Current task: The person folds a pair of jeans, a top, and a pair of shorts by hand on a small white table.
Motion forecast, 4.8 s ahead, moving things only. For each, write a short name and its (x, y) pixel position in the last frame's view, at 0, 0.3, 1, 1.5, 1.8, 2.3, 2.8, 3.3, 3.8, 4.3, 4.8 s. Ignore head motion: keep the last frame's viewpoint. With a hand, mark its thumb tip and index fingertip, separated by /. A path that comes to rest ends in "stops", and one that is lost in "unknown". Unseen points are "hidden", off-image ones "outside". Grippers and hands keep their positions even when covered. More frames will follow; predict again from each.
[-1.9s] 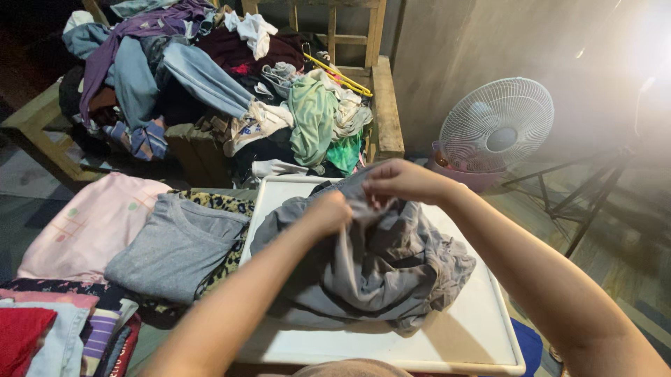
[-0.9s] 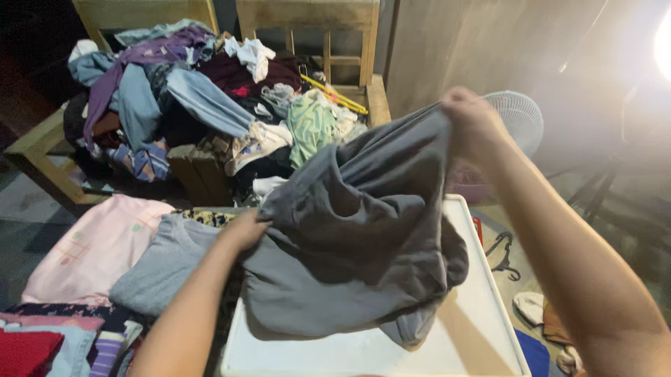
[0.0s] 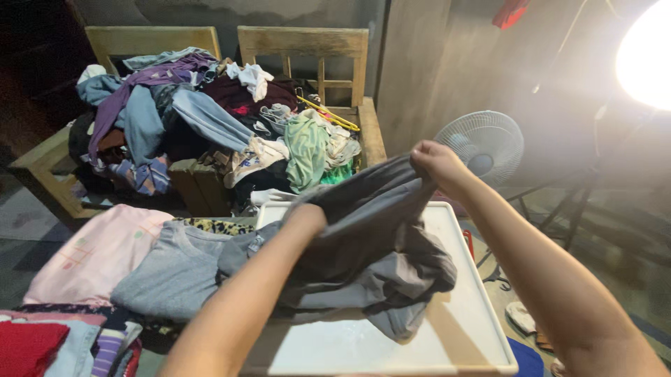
gray elastic-waist pants: (356, 251) (353, 253) (351, 257) (350, 258) (350, 253) (350, 256) (347, 244) (348, 252) (352, 249) (340, 253) (351, 242)
left hand: (321, 226)/(317, 221) (299, 214)/(293, 212) (334, 177)/(336, 180) (357, 138)/(372, 119) (357, 164)/(360, 152) (341, 163)/(340, 156) (331, 127)/(329, 131) (374, 146)/(354, 107) (354, 169)/(348, 162) (316, 112)/(309, 111) (387, 168)/(363, 111)
right hand: (410, 149)/(409, 154) (413, 176)/(412, 179) (372, 165)/(373, 167) (380, 159)/(373, 158) (379, 171)/(373, 172) (378, 141)/(372, 138) (409, 145)/(412, 145) (369, 153)/(363, 148) (379, 137)/(375, 142) (395, 180)/(396, 143) (432, 79)/(414, 91)

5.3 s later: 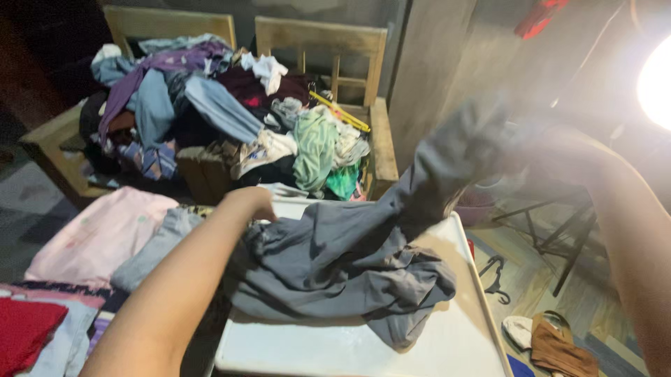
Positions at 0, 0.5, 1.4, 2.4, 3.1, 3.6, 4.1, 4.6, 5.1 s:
gray elastic-waist pants: (351, 257) (342, 266) (372, 257) (399, 229) (328, 243) (332, 271) (353, 252) (314, 266) (302, 247)
left hand: (275, 225)/(267, 213) (264, 235)/(255, 233) (364, 162)/(377, 158) (310, 185)/(306, 163) (183, 247)/(168, 240) (280, 234)/(263, 226) (259, 213)/(248, 203) (225, 213)/(229, 205) (257, 205)/(227, 174)
right hand: (506, 145)/(494, 148) (401, 239)/(392, 216) (408, 178)/(381, 148) (522, 156)/(513, 143) (410, 184)/(403, 150) (434, 258)/(427, 255) (513, 174)/(507, 168) (472, 274)/(464, 256) (424, 207)/(428, 188)

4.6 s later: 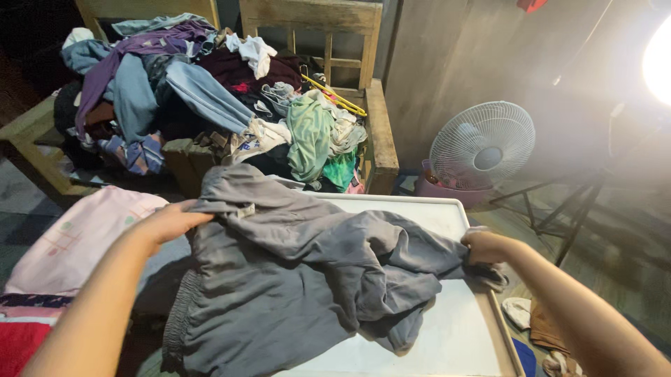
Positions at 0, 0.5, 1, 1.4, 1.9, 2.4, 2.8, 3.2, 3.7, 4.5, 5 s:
gray elastic-waist pants: (309, 267) (296, 249) (297, 264) (304, 261) (296, 258) (297, 256) (299, 261) (303, 262) (319, 262) (312, 258) (312, 241)
left hand: (211, 216)/(214, 207) (244, 205)/(210, 174) (294, 324)/(282, 257) (294, 324)/(280, 258) (292, 322)/(278, 257) (291, 327)/(282, 260) (293, 323)/(281, 257) (291, 329)/(280, 261) (287, 328)/(281, 262) (206, 323)/(203, 308) (144, 234)/(141, 227)
right hand: (471, 267)/(463, 248) (423, 201)/(426, 181) (387, 301)/(388, 281) (390, 281)/(390, 263) (390, 267)/(386, 256) (419, 234)/(411, 233) (447, 227)/(445, 225) (448, 247)/(442, 229) (505, 215)/(511, 203) (492, 209)/(491, 206) (483, 207)/(485, 205)

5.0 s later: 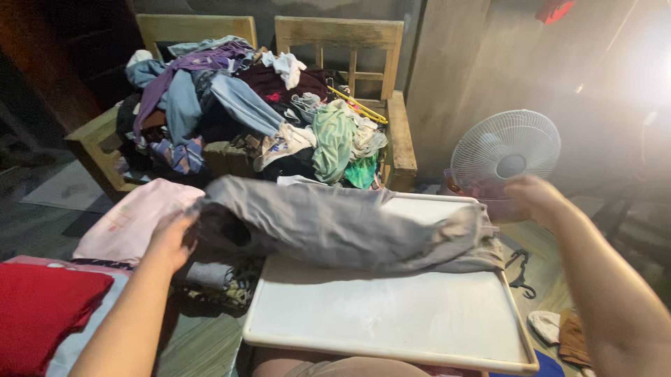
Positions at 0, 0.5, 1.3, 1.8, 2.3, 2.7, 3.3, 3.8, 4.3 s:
gray elastic-waist pants: (335, 228) (341, 239) (347, 215) (348, 220) (336, 268) (331, 271) (336, 284) (333, 279) (334, 278)
left hand: (191, 213)/(188, 208) (221, 219)/(225, 220) (137, 186)/(137, 181) (163, 234)/(157, 221) (245, 325)/(269, 284) (241, 314)/(254, 310) (268, 250)/(258, 238) (266, 245)/(259, 235) (268, 249)/(260, 242)
right hand: (504, 204)/(506, 203) (486, 246)/(492, 251) (587, 167)/(580, 166) (562, 195)/(561, 195) (448, 243)/(446, 228) (433, 267)/(426, 267) (406, 223)/(417, 220) (392, 247)/(397, 248) (373, 263)/(380, 261)

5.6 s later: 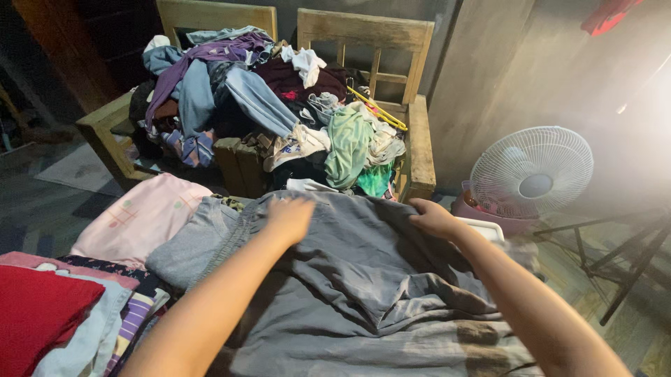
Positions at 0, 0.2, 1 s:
gray elastic-waist pants: (356, 293) (352, 298) (344, 239)
left hand: (304, 223)/(313, 208) (350, 238)/(371, 221) (244, 108)/(252, 110)
right hand: (409, 221)/(406, 212) (397, 260)/(397, 253) (496, 147)/(501, 134)

